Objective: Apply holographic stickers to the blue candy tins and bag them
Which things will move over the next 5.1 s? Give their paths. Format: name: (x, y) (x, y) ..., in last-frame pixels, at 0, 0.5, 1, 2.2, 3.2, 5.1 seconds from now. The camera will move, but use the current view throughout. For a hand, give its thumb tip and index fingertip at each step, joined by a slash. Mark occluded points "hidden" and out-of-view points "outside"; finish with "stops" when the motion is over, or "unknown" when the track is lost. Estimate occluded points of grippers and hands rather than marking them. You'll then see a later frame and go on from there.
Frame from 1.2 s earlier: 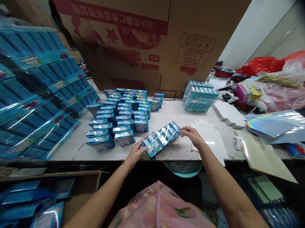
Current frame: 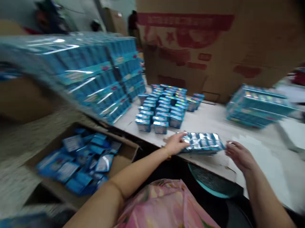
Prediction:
clear-bagged pack of blue candy tins: hidden (198, 142) (197, 143) (207, 145) (210, 142) (273, 76)
right hand: (225, 144)/(227, 142) (233, 142)/(234, 140) (228, 162)/(230, 154) (193, 166)/(189, 159) (226, 126)/(229, 128) outside

